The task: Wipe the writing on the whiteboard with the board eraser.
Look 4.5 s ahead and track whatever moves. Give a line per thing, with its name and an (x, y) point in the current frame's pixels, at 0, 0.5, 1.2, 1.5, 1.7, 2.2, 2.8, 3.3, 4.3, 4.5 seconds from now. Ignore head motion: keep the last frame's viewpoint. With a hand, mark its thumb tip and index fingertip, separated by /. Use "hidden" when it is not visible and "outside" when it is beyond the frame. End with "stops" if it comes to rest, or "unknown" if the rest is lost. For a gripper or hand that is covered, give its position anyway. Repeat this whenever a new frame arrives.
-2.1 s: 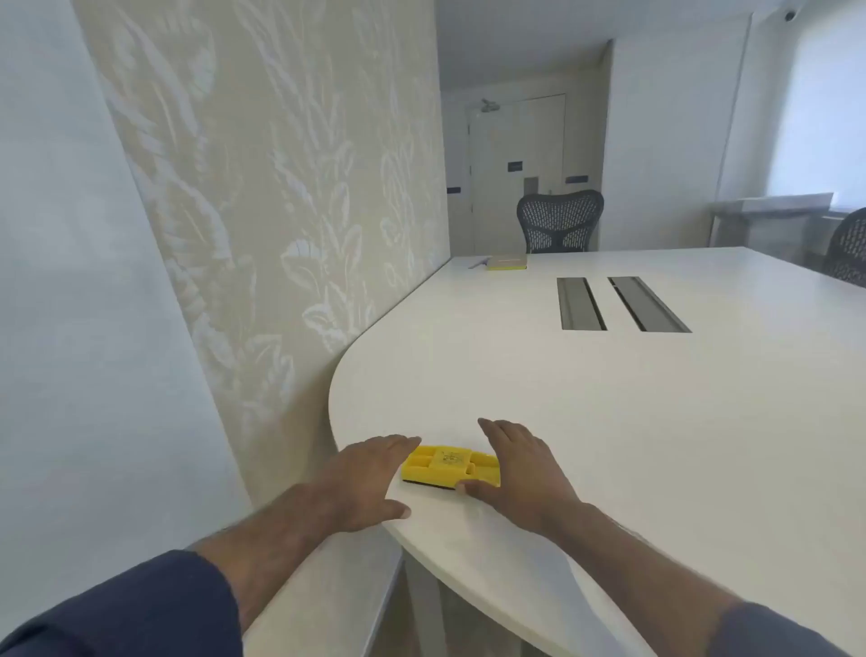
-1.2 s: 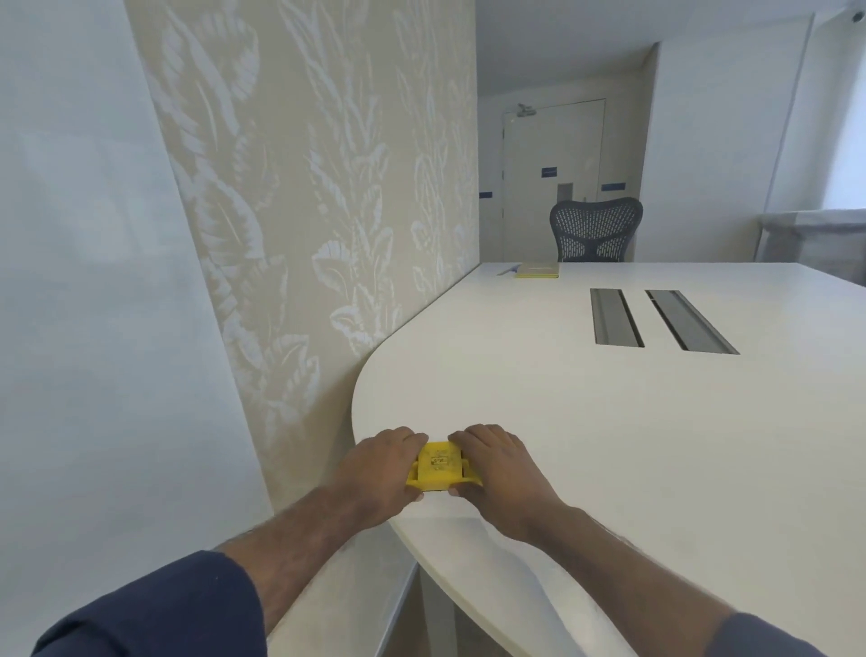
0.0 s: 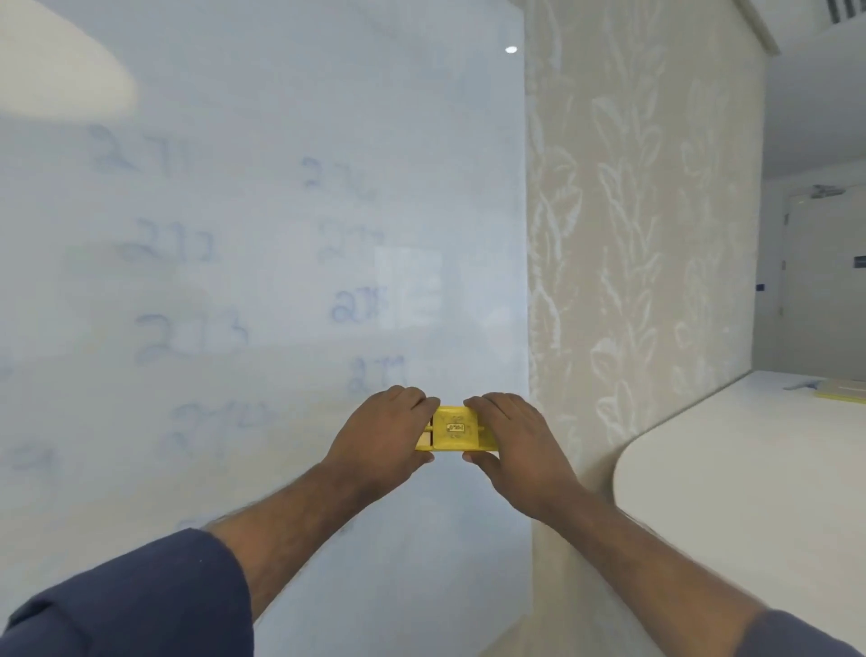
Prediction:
yellow board eraser: (455, 428) (295, 393) (9, 359) outside outside outside outside outside outside outside
left hand: (434, 447)/(436, 396) (255, 439)/(257, 372) outside outside outside outside outside outside outside outside
right hand: (464, 451)/(466, 403) (308, 417)/(311, 364) outside outside outside outside outside outside outside outside

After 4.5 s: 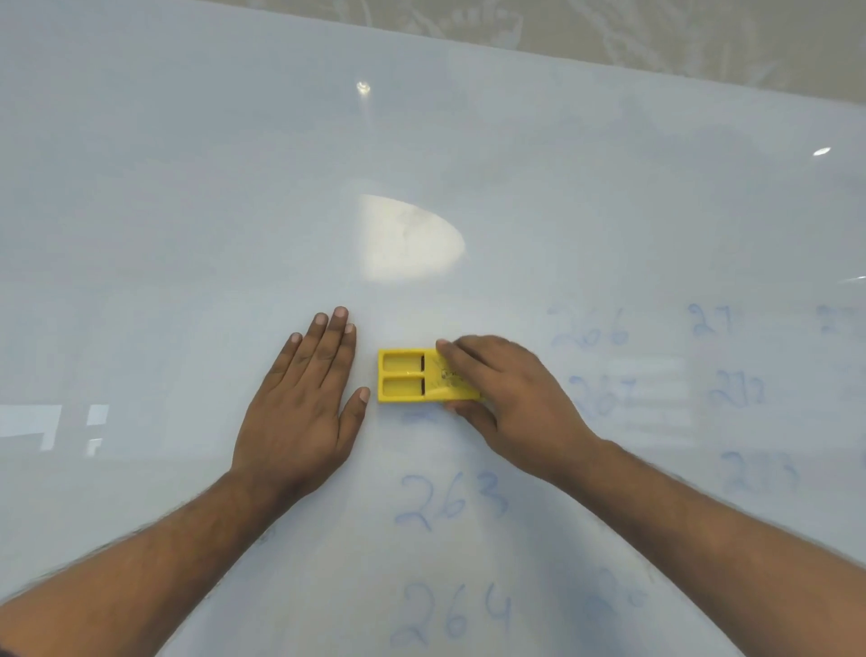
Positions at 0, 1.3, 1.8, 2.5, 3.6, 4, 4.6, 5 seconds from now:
yellow board eraser: (445, 375) (457, 384) (486, 469) (486, 524) (454, 531) (490, 641) outside (483, 610)
left hand: (356, 386)/(340, 323) (347, 427)/(336, 364) (344, 450)/(330, 386) (340, 484)/(325, 418) (340, 553)/(320, 481) (337, 589)/(318, 513) (335, 639)/(318, 556) (333, 656)/(313, 576)
right hand: (452, 398)/(447, 343) (459, 419)/(463, 361) (491, 490)/(487, 437) (491, 538)/(485, 484) (456, 551)/(458, 494) (504, 652)/(483, 593) outside/(471, 649) (484, 631)/(486, 567)

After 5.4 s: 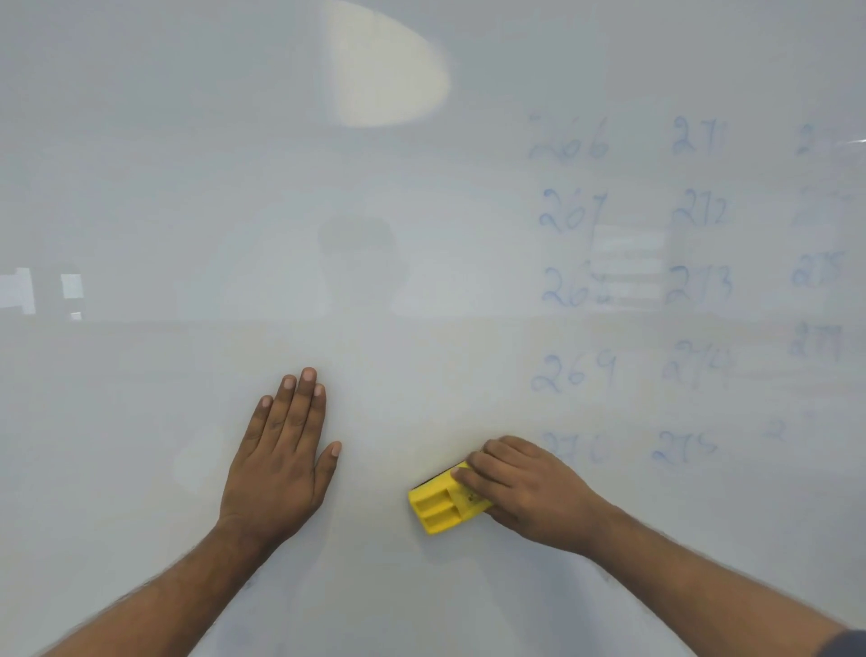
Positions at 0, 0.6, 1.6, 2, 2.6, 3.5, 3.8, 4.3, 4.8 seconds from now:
yellow board eraser: (467, 489) (459, 490) (610, 261) (596, 256) (585, 233) (604, 169) (563, 193) (571, 124) (606, 93)
left hand: (331, 437)/(311, 379) (329, 446)/(310, 388) (451, 265)/(428, 201) (492, 199)/(468, 136) (488, 199)/(467, 139) (484, 201)/(467, 140) (484, 203)/(466, 142) stops
right hand: (483, 489)/(460, 466) (472, 481)/(449, 470) (608, 286)/(609, 229) (598, 276)/(592, 226) (590, 250)/(587, 200) (600, 187)/(613, 132) (563, 220)/(575, 162) (566, 160)/(581, 99) (604, 121)/(620, 56)

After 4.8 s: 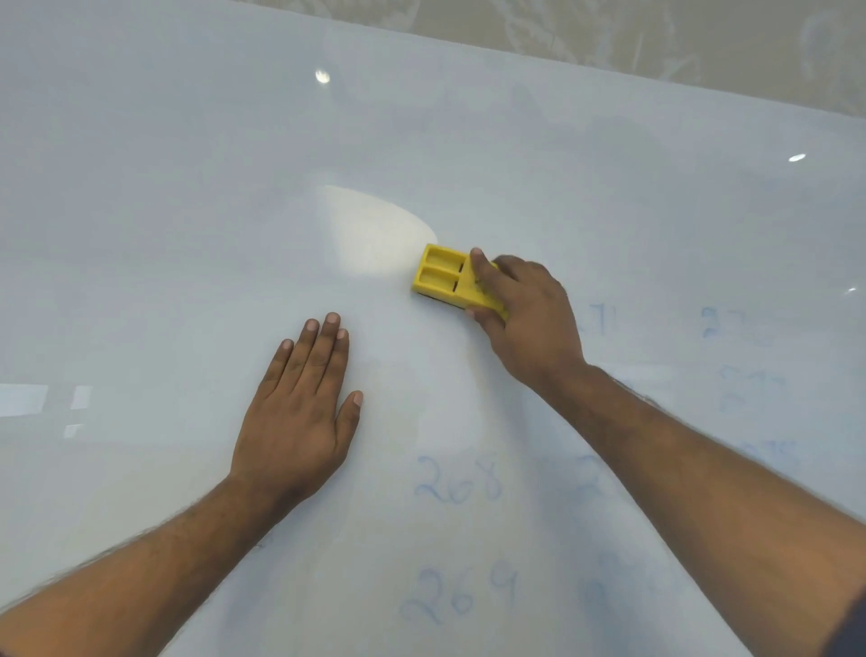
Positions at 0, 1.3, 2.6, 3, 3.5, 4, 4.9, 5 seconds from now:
yellow board eraser: (474, 282) (488, 427) (509, 535) (456, 639) (458, 598) (500, 601) outside outside
left hand: (349, 390)/(332, 329) (347, 470)/(331, 408) (341, 575)/(322, 506) (341, 603)/(322, 530) (340, 644)/(325, 567) outside/(325, 585) outside/(324, 592) outside/(325, 594)
right hand: (476, 306)/(482, 252) (486, 450)/(489, 396) (514, 555)/(513, 497) (470, 656)/(455, 598) (466, 629)/(464, 570) (506, 628)/(508, 565) outside outside

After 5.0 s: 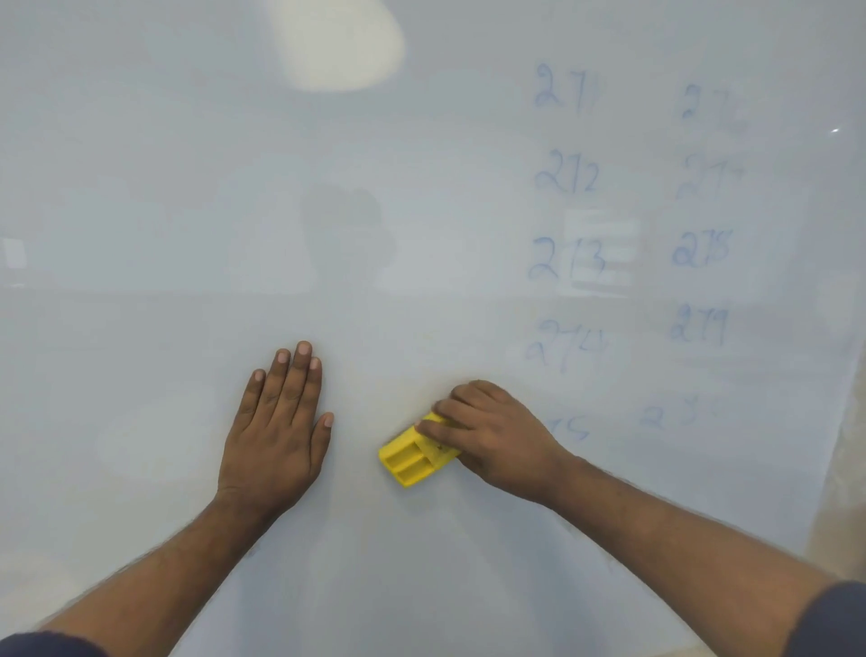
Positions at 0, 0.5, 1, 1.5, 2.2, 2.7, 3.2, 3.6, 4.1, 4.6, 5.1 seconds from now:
yellow board eraser: (434, 442) (534, 425) (585, 242) (639, 135) (587, 141) (549, 91) (599, 114) (579, 206) (558, 201) (591, 195) (607, 252)
left hand: (319, 406)/(304, 353) (325, 395)/(305, 332) (415, 235)/(393, 160) (491, 143)/(469, 65) (487, 153)/(467, 84) (482, 154)/(466, 84) (478, 157)/(464, 89) (475, 171)/(458, 109) (481, 208)/(463, 149) (482, 231)/(463, 174) (478, 254)/(463, 199)
right hand: (455, 432)/(424, 420) (545, 423)/(521, 397) (576, 271)/(590, 204) (623, 145)/(677, 87) (588, 157)/(596, 93) (542, 114)/(572, 43) (583, 127)/(635, 62) (576, 220)/(589, 157) (556, 222)/(575, 157) (582, 210)/(614, 152) (602, 260)/(620, 204)

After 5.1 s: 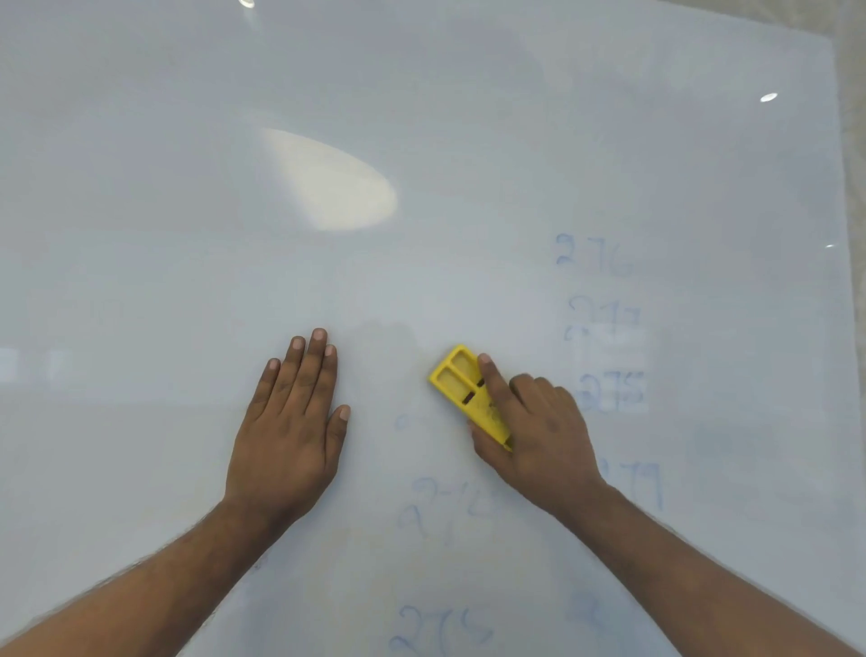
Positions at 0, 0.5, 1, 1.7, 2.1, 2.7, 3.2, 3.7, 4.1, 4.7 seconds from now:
yellow board eraser: (480, 401) (437, 474) (424, 470) (438, 542) (498, 483) (487, 631) (429, 648) (558, 610) (583, 476) (643, 350)
left hand: (337, 403)/(321, 346) (335, 439)/(322, 380) (335, 463)/(321, 403) (339, 510)/(325, 448) (338, 531)/(326, 467) (334, 557)/(324, 493) (334, 560)/(324, 495) (335, 562)/(322, 495) (393, 493)/(380, 428) (475, 343)/(456, 285)
right hand: (475, 410)/(490, 350) (435, 488)/(429, 423) (424, 492)/(425, 425) (440, 559)/(424, 496) (497, 500)/(500, 435) (505, 638)/(456, 601) (461, 639)/(400, 646) (576, 600)/(524, 624) (578, 498)/(565, 440) (634, 360)/(663, 313)

